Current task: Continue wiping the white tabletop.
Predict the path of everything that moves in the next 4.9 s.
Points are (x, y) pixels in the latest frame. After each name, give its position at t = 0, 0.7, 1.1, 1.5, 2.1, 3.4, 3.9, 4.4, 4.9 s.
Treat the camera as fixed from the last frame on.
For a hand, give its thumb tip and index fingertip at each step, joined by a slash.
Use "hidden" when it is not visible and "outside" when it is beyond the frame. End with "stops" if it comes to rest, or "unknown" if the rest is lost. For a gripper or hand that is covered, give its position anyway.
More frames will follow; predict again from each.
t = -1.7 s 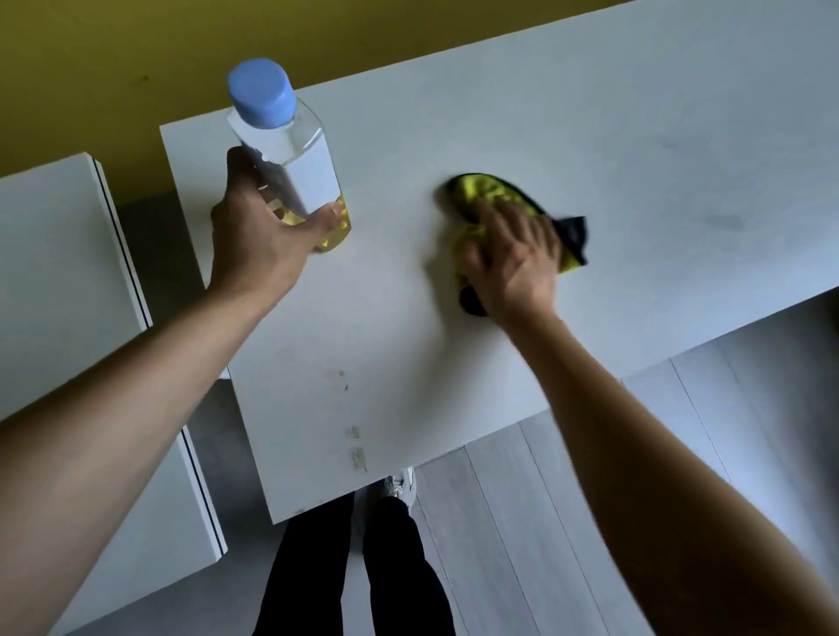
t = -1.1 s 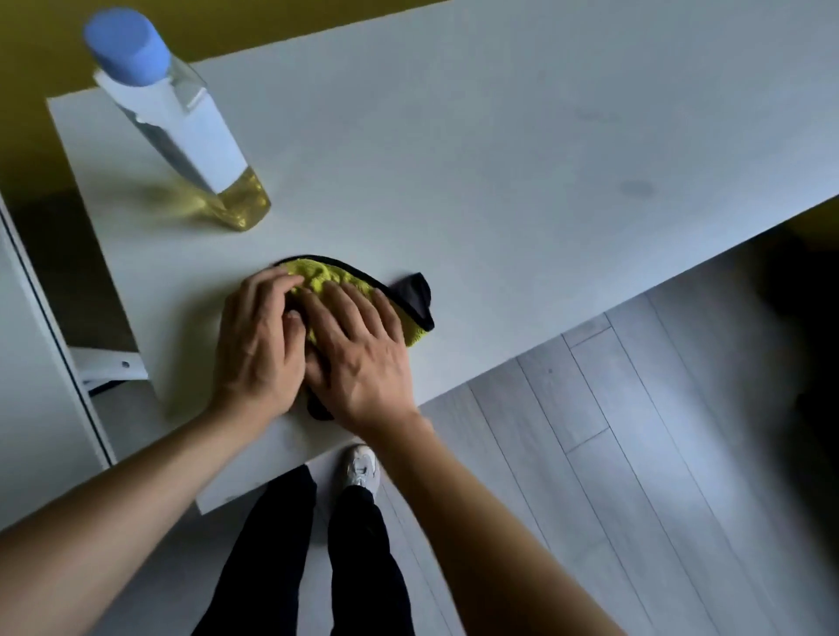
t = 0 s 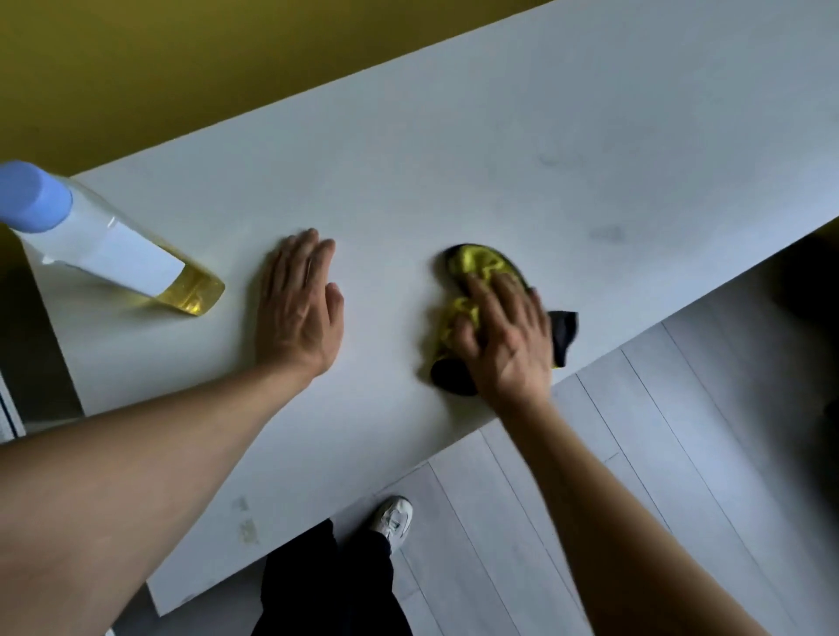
yellow and black cleaning cloth: (496, 315) (398, 245) (465, 226) (538, 187) (332, 184) (338, 172) (509, 168) (478, 299) (710, 229)
left hand: (325, 283)/(321, 242) (324, 282)/(318, 239) (326, 277)/(320, 238) (313, 313)/(285, 272) (305, 316)/(269, 280) (302, 311)/(269, 278) (303, 312)/(271, 278) (324, 309)/(314, 276) (519, 262)/(499, 228)
right hand: (464, 317)/(479, 277) (368, 252)/(380, 204) (428, 244)/(435, 199) (515, 184)/(533, 154) (309, 201)/(295, 169) (315, 180)/(310, 145) (483, 165)/(487, 138) (452, 316)/(449, 273) (692, 230)/(693, 199)

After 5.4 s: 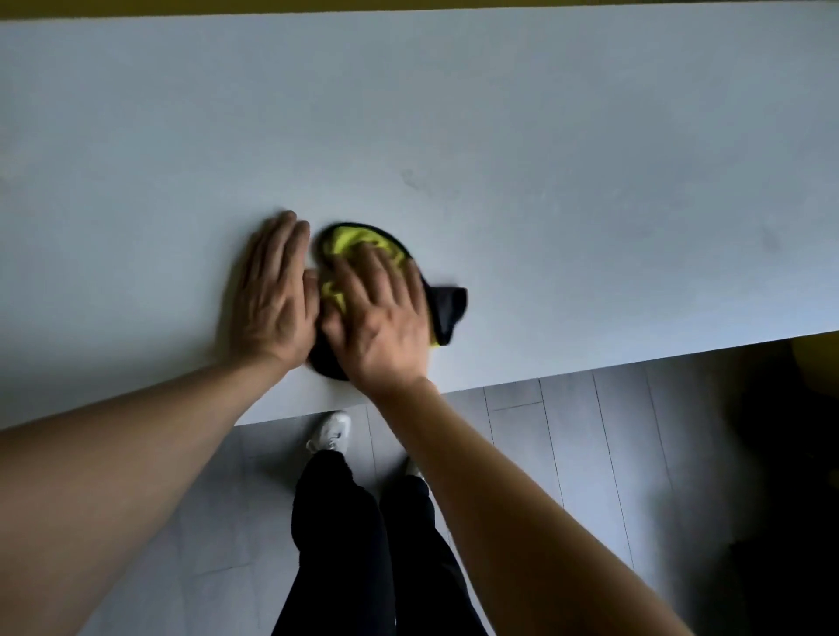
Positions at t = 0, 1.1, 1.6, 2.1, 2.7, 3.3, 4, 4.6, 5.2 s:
yellow and black cleaning cloth: (375, 295) (483, 198) (356, 172) (545, 113) (371, 85) (323, 52) (445, 129) (524, 249) (774, 290)
left hand: (303, 271)/(296, 227) (300, 266)/(291, 223) (301, 268)/(291, 222) (314, 179)/(302, 134) (317, 168)/(300, 119) (314, 168)/(296, 119) (313, 165)/(299, 119) (384, 199)/(382, 163) (526, 221)/(522, 175)
right hand: (335, 305)/(348, 258) (455, 194)/(468, 160) (318, 181)/(313, 150) (525, 101)/(537, 83) (343, 83)/(342, 54) (284, 52)/(285, 28) (411, 125)/(422, 92) (488, 248)/(505, 212) (763, 275)/(781, 252)

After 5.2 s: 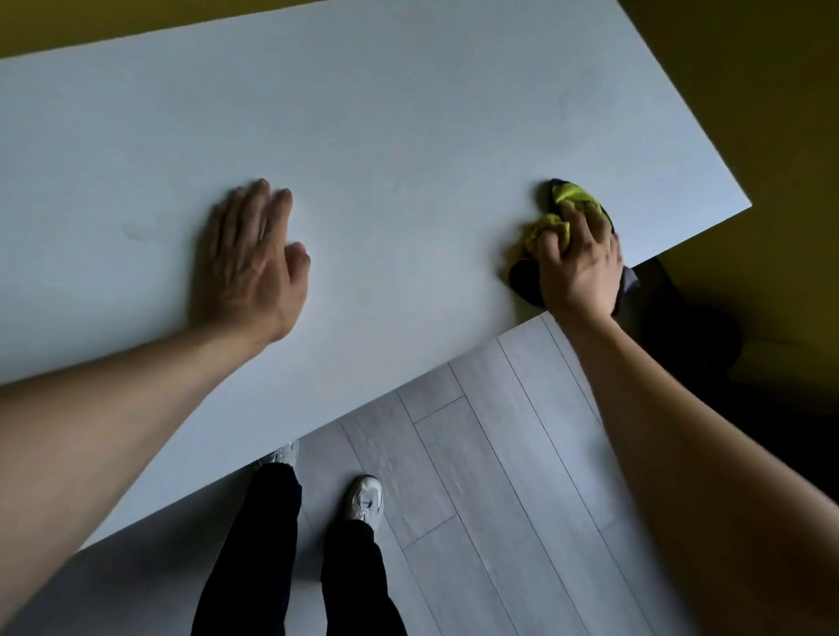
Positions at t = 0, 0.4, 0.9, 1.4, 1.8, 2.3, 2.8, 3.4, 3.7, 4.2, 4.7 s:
yellow and black cleaning cloth: (569, 244) (433, 310) (477, 213) (521, 175) (340, 189) (499, 141) (333, 149) (431, 72) (285, 67) (386, 28) (370, 19)
left hand: (289, 244)/(275, 194) (287, 244)/(277, 195) (285, 241)/(272, 191) (276, 239)/(255, 191) (274, 239)/(251, 191) (281, 242)/(269, 190) (276, 242)/(253, 187) (245, 141)/(210, 94) stops
right hand: (551, 233)/(565, 205) (387, 312)/(400, 270) (449, 206)/(460, 174) (494, 163)/(505, 134) (299, 190)/(302, 155) (474, 124)/(490, 103) (300, 157)/(301, 120) (401, 56)/(422, 33) (248, 69)/(247, 41) (355, 13)/(373, 1) outside

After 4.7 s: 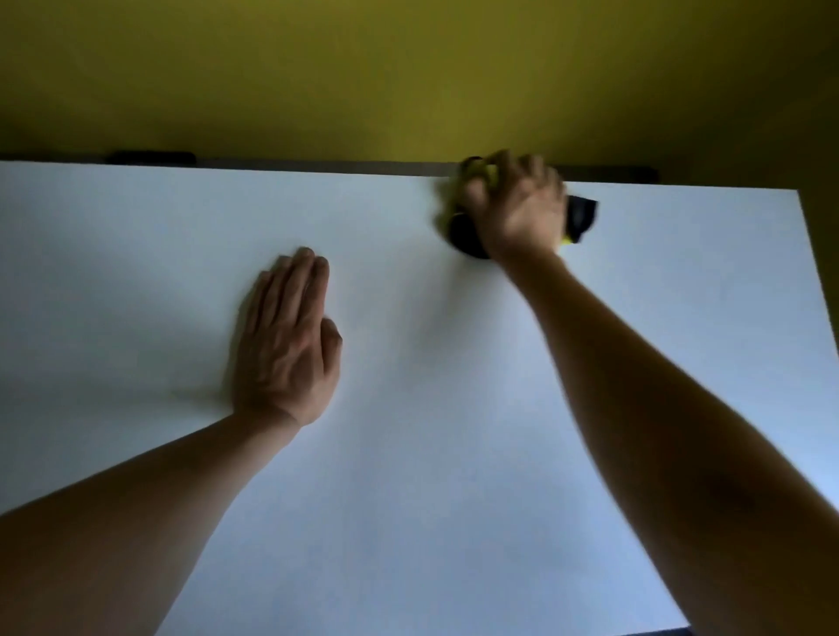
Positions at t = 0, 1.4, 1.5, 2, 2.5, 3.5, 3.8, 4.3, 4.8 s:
yellow and black cleaning cloth: (511, 207) (480, 444) (508, 459) outside (636, 534) (830, 395) (751, 377) (800, 331) (646, 320)
left hand: (322, 318)/(313, 259) (342, 333)/(350, 294) (369, 355)/(371, 314) (546, 423)/(550, 367) (582, 410)/(580, 360) (584, 408)/(583, 357) (586, 407)/(582, 358) (580, 402)/(571, 352) (576, 404)/(564, 352)
right hand: (482, 183)/(500, 176) (440, 441)/(468, 398) (469, 455)/(495, 411) outside (598, 543)/(610, 487) (814, 381)/(821, 352) (728, 366)/(738, 329) (780, 316)/(790, 287) (621, 316)/(617, 282)

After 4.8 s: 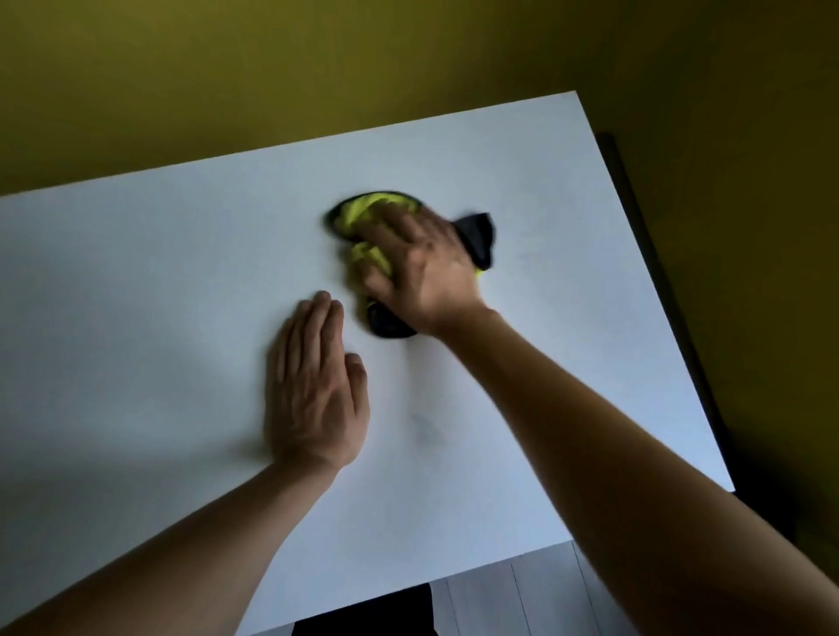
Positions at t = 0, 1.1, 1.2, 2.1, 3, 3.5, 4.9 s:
yellow and black cleaning cloth: (404, 256) (555, 134) (527, 137) (643, 345) (571, 140) (588, 165) (599, 193)
left hand: (344, 356)/(324, 306) (382, 346)/(392, 298) (422, 323)/(433, 273) (468, 287)/(470, 239) (497, 225)/(490, 176) stops
right hand: (366, 257)/(366, 224) (530, 119)/(545, 100) (492, 121)/(506, 102) (609, 343)/(628, 305) (547, 114)/(588, 84) (581, 124)/(600, 138) (590, 153)/(607, 158)

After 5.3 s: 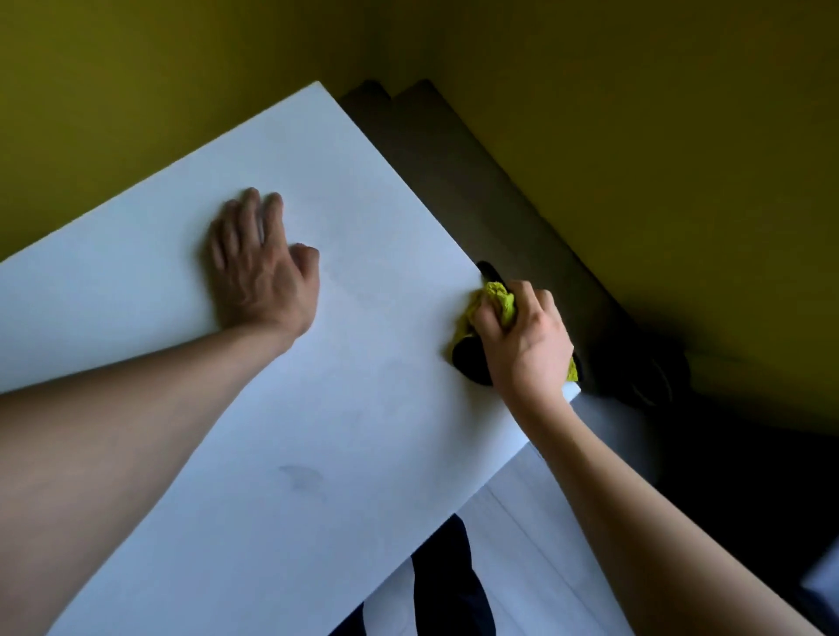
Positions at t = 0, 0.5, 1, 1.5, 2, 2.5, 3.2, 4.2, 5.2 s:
yellow and black cleaning cloth: (506, 330) (468, 283) (545, 377) (535, 394) (457, 463) (458, 464) (497, 432) (431, 490) (323, 586)
left hand: (293, 248)/(268, 200) (293, 248)/(267, 205) (359, 398)/(378, 345) (289, 509)/(308, 442) (288, 510)/(310, 440) (287, 508)/(309, 438) (287, 515)/(310, 441) (200, 598)/(232, 536) outside
right hand: (486, 304)/(504, 298) (443, 251)/(466, 252) (534, 343)/(553, 346) (554, 383)/(586, 381) (471, 447)/(523, 450) (475, 453)/(508, 455) (511, 420)/(531, 434) (445, 488)/(472, 496) (334, 595)/(372, 592)

